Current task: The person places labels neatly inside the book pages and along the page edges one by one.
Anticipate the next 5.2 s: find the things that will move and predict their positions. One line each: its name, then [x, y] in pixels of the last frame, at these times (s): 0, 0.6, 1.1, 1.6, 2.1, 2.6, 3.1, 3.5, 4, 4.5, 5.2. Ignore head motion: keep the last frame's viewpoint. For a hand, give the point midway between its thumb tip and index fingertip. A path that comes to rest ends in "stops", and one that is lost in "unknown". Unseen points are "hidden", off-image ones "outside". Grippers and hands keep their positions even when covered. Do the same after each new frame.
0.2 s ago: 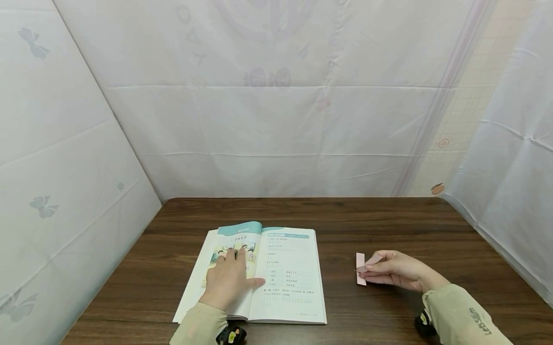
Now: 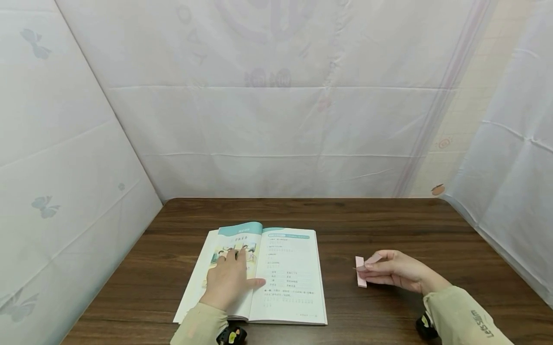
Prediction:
single pink label strip: [372, 261] [353, 258] [342, 255] [333, 250] [330, 247] [334, 255] [334, 259] [333, 257] [329, 259] [326, 260] [322, 266]
right hand: [360, 268] [352, 258] [341, 257] [334, 257] [330, 250] [329, 256] [323, 258] [320, 257] [315, 256] [311, 258] [307, 264]

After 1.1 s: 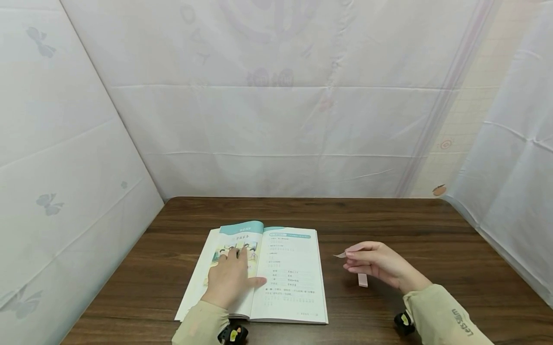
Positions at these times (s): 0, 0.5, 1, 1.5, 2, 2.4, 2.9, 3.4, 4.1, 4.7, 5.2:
single pink label strip: [343, 255] [334, 250] [331, 246] [335, 255] [335, 259] [334, 257] [330, 258] [327, 260] [323, 266] stops
right hand: [342, 257] [335, 256] [331, 249] [330, 255] [324, 257] [321, 256] [316, 256] [312, 258] [308, 263] stops

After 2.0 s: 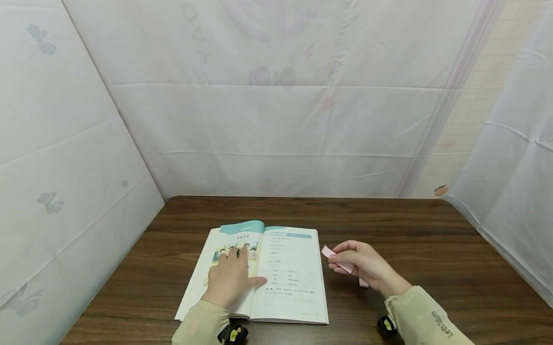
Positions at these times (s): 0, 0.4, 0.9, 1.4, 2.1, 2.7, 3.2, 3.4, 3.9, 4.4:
single pink label strip: [336, 259] [335, 257] [331, 258] [328, 260] [324, 266] stops
right hand: [325, 257] [322, 256] [317, 256] [312, 258] [309, 263] stops

